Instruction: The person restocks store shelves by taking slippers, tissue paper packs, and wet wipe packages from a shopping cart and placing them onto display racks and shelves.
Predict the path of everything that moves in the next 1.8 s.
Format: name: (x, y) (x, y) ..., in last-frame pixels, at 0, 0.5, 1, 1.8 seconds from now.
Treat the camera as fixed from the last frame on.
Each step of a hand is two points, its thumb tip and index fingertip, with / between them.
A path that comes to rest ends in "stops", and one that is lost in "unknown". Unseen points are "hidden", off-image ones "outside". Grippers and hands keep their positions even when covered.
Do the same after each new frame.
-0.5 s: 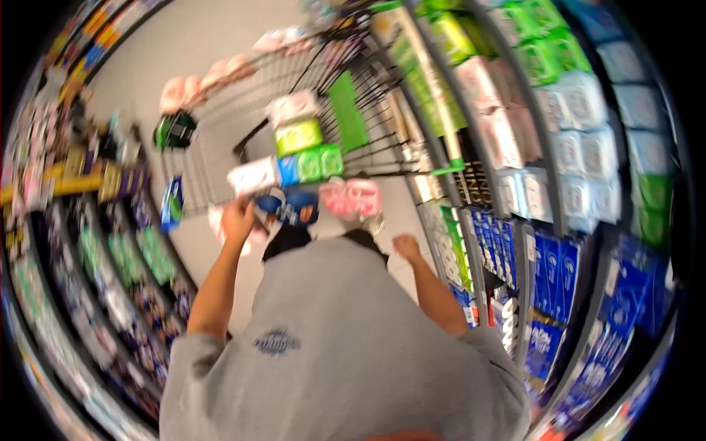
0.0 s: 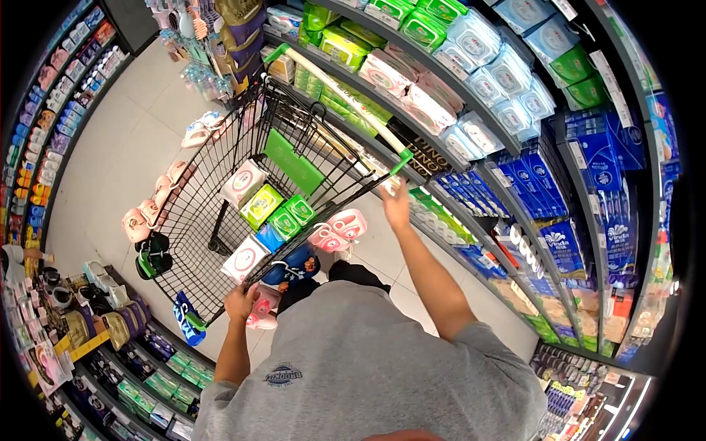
black wire shopping cart with green handle: (263, 193) (250, 201) (229, 205) (226, 156)
left hand: (257, 286)/(247, 288) (249, 292)/(242, 294) (234, 287)/(229, 290) (221, 236)/(219, 241)
right hand: (381, 189)/(402, 182) (379, 172)/(401, 162) (340, 153)/(359, 143) (304, 108)/(317, 100)

